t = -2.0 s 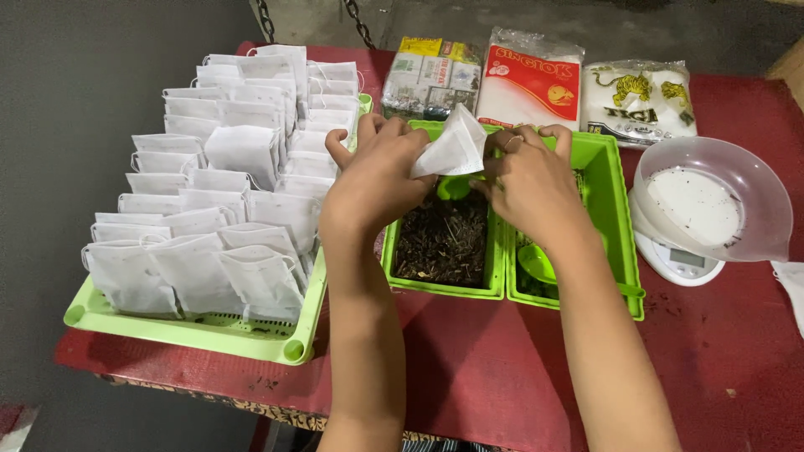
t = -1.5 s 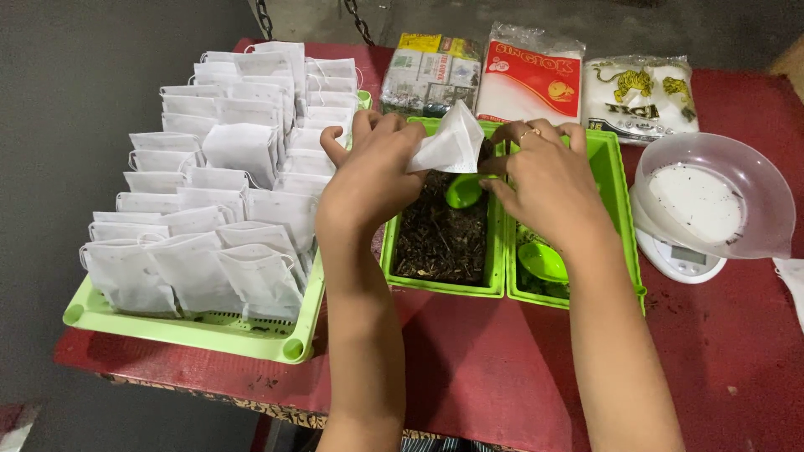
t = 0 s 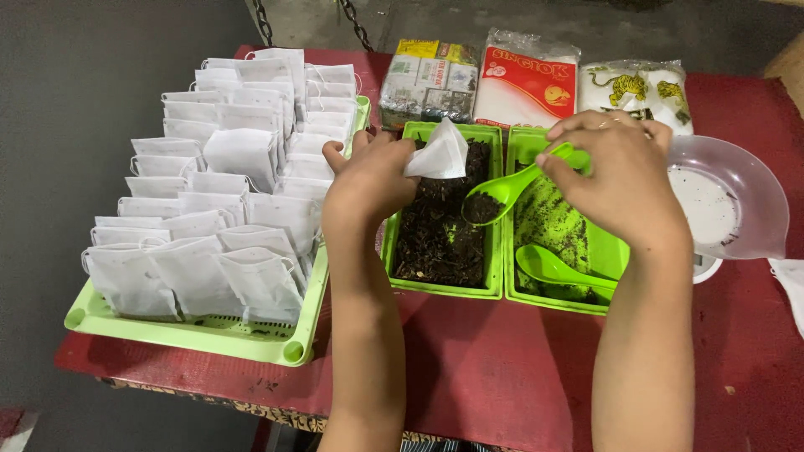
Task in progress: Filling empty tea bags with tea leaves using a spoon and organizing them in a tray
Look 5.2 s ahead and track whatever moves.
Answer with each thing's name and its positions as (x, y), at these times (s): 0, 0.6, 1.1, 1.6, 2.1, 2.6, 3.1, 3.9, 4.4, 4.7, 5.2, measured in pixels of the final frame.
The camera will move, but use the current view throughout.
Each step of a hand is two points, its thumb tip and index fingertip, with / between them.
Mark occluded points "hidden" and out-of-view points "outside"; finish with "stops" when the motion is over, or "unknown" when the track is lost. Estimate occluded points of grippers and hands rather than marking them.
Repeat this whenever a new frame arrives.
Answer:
white drawstring tea bag: (437, 156) (444, 163) (459, 162) (453, 150) (430, 146) (443, 147) (491, 133) (502, 92) (521, 74) (535, 78) (513, 108)
green plastic spoon: (515, 186) (550, 127) (533, 121) (514, 104) (512, 180) (481, 220) stops
left hand: (402, 179)/(415, 175) (408, 183)/(413, 188) (466, 187)/(443, 180) (473, 172)/(447, 149) (442, 172)/(427, 155) (454, 180)/(430, 156) (508, 195)/(472, 150) (502, 153)/(471, 157) (475, 150)/(471, 140) (494, 153)/(486, 142) (499, 163)/(480, 164)
right hand: (541, 159)/(547, 158) (604, 108)/(601, 113) (576, 110)/(575, 115) (547, 119)/(550, 110) (531, 142)/(548, 144) (521, 184)/(522, 180) (514, 135)/(518, 126) (516, 156)/(522, 129) (539, 137)/(554, 133) (523, 150)/(531, 130) (515, 169)/(506, 147)

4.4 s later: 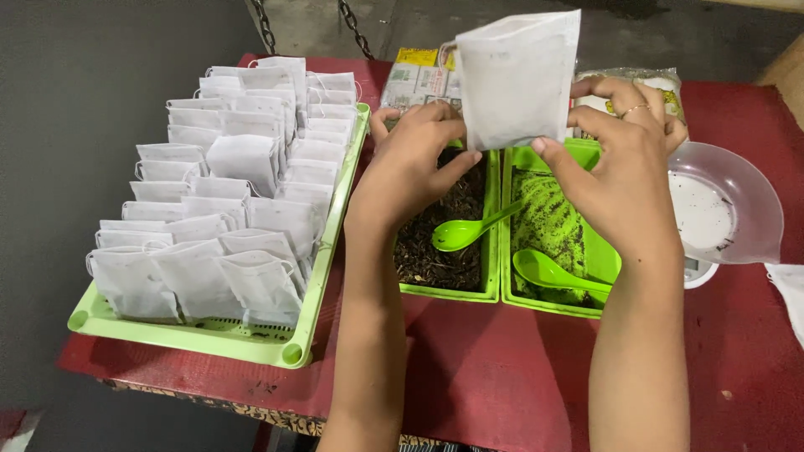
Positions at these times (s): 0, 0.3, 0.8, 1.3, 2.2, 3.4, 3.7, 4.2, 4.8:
white drawstring tea bag: (518, 83) (531, 87) (510, 116) (520, 160) (538, 133) (538, 107) (537, 135) (502, 146) (502, 166)
left hand: (473, 156)/(469, 147) (491, 160)/(484, 149) (496, 169)/(477, 170) (469, 162)/(499, 156) (498, 191)/(478, 185) (500, 151)/(485, 148) (491, 150)/(497, 141) (499, 137)/(501, 125) (504, 147)/(497, 140)
right hand: (535, 144)/(550, 140) (519, 156)/(527, 137) (511, 175)/(503, 154) (545, 163)/(522, 142) (553, 116)/(554, 116) (518, 151)/(515, 138) (518, 159)/(521, 139) (507, 195)/(502, 176) (533, 143)/(537, 132)

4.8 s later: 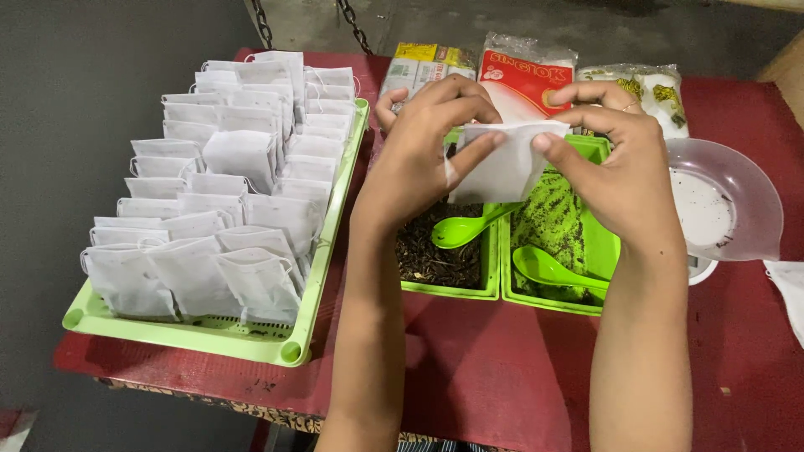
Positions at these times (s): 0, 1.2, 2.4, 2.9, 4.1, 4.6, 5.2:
white drawstring tea bag: (502, 161) (512, 177) (489, 174) (495, 156) (484, 144) (447, 151) (452, 155)
green plastic spoon: (479, 223) (479, 223) (479, 223) (479, 223) (479, 223) (479, 220) (455, 194)
left hand: (505, 141)/(497, 134) (506, 171)/(490, 155) (473, 152)/(480, 148) (467, 143)/(466, 129) (459, 184)/(457, 154) (420, 188)/(419, 169) (430, 187)/(425, 168)
right hand: (534, 137)/(538, 126) (506, 152)/(529, 152) (514, 149)/(510, 143) (531, 131)/(535, 122) (527, 129)/(525, 117) (507, 206)/(525, 201) (468, 200)/(489, 197)

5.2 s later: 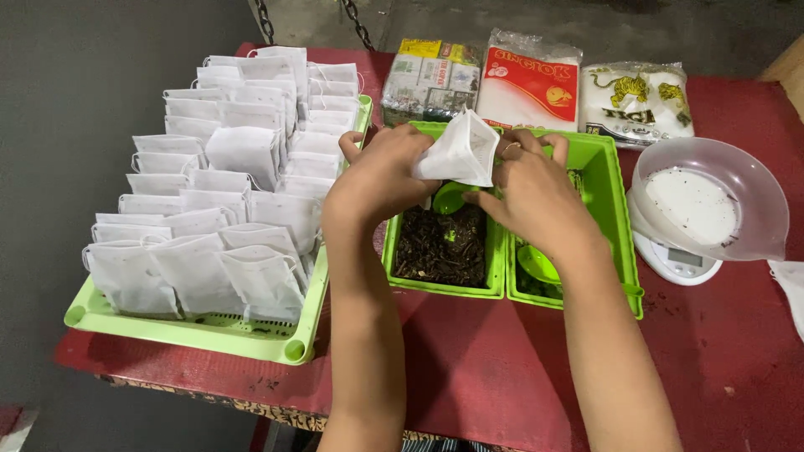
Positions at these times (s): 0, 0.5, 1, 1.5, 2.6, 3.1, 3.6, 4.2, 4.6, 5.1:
white drawstring tea bag: (457, 153) (459, 153) (461, 153) (452, 154) (431, 169) (466, 152) (447, 131) (424, 126) (438, 128) (475, 125)
green plastic spoon: (461, 193) (486, 233) (490, 232) (510, 202) (552, 152) (537, 117) (544, 89) (546, 106) (485, 221) (478, 232)
left hand: (435, 186)/(430, 167) (437, 183)/(433, 167) (439, 187)/(432, 171) (421, 183)/(429, 179) (394, 196)/(410, 201) (464, 185)/(447, 178) (450, 162)/(438, 147) (426, 157)/(406, 162) (444, 164)/(416, 150) (476, 159)/(462, 159)
right hand: (473, 199)/(495, 196) (497, 217)/(512, 222) (506, 206)/(518, 217) (531, 172)/(531, 176) (621, 109)/(608, 121) (583, 102)/(579, 108) (625, 113)/(609, 92) (614, 92)/(611, 98) (501, 192)/(504, 191) (481, 173)/(497, 163)

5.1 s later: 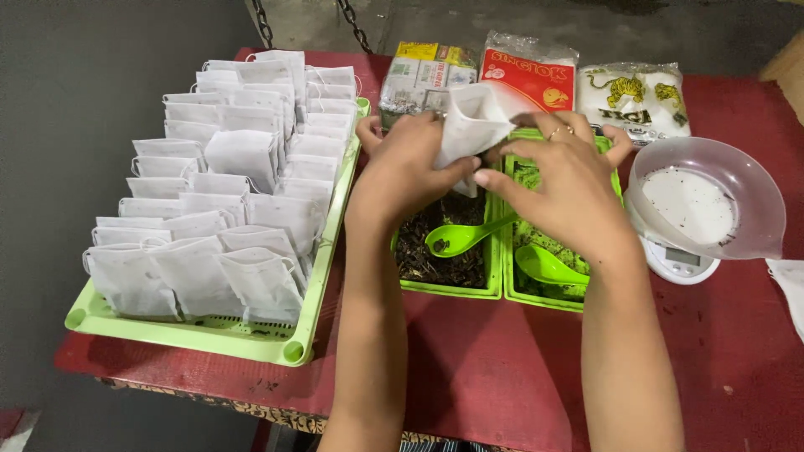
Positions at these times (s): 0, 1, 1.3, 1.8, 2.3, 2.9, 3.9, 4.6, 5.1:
white drawstring tea bag: (471, 127) (499, 129) (501, 133) (497, 144) (516, 123) (525, 91) (521, 116) (535, 136) (532, 141)
left hand: (472, 160)/(458, 160) (498, 192)/(483, 115) (491, 167)/(498, 141) (499, 183)/(497, 154) (493, 143)/(503, 128) (488, 154)/(484, 135) (489, 193)/(485, 170) (499, 205)/(496, 138) (506, 165)/(492, 181)
right hand: (476, 174)/(493, 164) (538, 120)/(542, 112) (545, 119)/(549, 113) (541, 123)/(551, 124) (493, 166)/(498, 141) (507, 161)/(510, 154) (495, 174)/(502, 146) (518, 149)/(533, 91) (513, 150)/(522, 99)

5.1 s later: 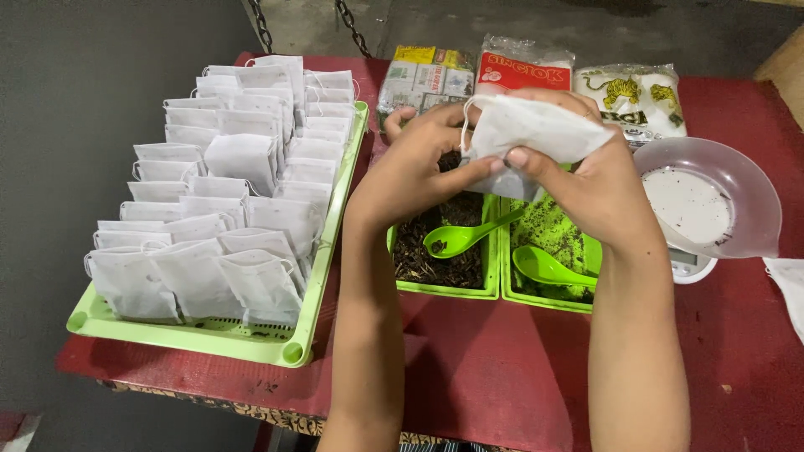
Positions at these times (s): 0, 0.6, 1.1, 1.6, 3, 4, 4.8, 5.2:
white drawstring tea bag: (528, 142) (512, 144) (517, 121) (514, 113) (500, 164) (497, 162) (482, 157) (457, 148)
left hand: (502, 166)/(489, 181) (484, 147)/(486, 147) (496, 160)/(476, 152) (501, 150)/(501, 130) (493, 168)/(486, 146) (497, 150)/(462, 102) (493, 238)/(488, 128) (450, 189)/(445, 169)
right hand: (509, 151)/(517, 101) (517, 150)/(512, 128) (514, 138)/(515, 149) (513, 146)/(519, 131) (519, 139)/(517, 133) (511, 144)/(522, 134) (496, 165)/(511, 144) (498, 164)/(506, 133)

